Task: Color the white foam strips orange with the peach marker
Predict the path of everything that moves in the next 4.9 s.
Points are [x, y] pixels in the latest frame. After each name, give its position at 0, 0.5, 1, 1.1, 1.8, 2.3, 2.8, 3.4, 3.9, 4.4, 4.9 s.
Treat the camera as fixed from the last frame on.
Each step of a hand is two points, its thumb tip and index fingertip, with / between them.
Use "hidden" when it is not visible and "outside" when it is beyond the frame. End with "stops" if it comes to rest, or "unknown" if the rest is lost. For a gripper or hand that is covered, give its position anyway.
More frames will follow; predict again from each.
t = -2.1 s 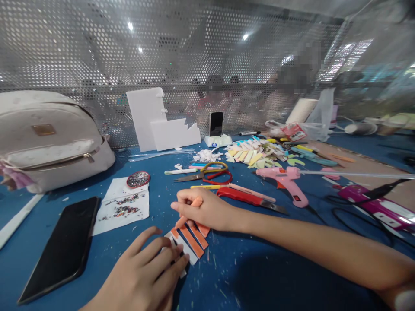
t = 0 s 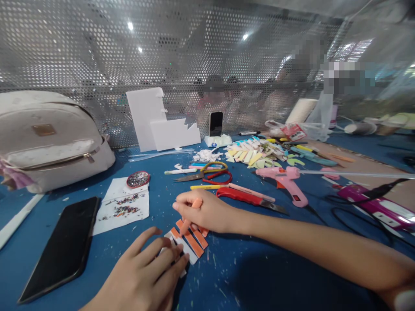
left hand: [172, 269]/[188, 261] [173, 268]/[189, 261] [175, 266]/[190, 262] [175, 267]/[190, 261] [174, 268]/[192, 262] [180, 271]/[192, 262] [179, 272]/[192, 263] [180, 274]/[191, 260] [181, 264]/[192, 258] stops

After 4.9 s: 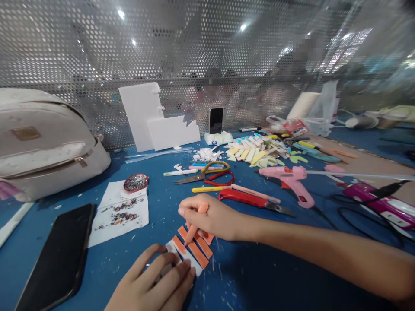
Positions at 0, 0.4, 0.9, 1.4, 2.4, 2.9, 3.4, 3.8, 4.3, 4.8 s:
peach marker: [196, 223] [197, 222] [195, 223] [197, 230] [197, 232] [197, 232] [196, 233] [197, 231] stops
right hand: [178, 211]/[194, 222] [177, 213]/[194, 222] [177, 214]/[194, 222] [179, 220]/[198, 226] [177, 222]/[198, 232] [178, 221]/[198, 232] [180, 223]/[201, 229] [180, 219]/[200, 229] [180, 218]/[199, 228] [180, 217]/[201, 225]

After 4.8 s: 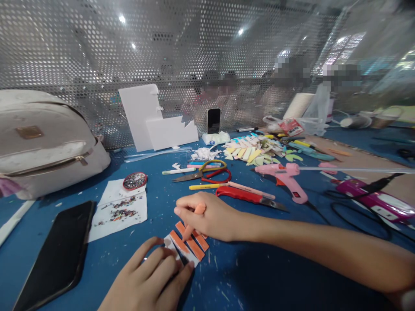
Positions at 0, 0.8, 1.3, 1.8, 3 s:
right hand: [177, 211]/[197, 218] [178, 219]/[197, 225] [175, 220]/[196, 227] [176, 220]/[196, 228] [178, 212]/[197, 224]

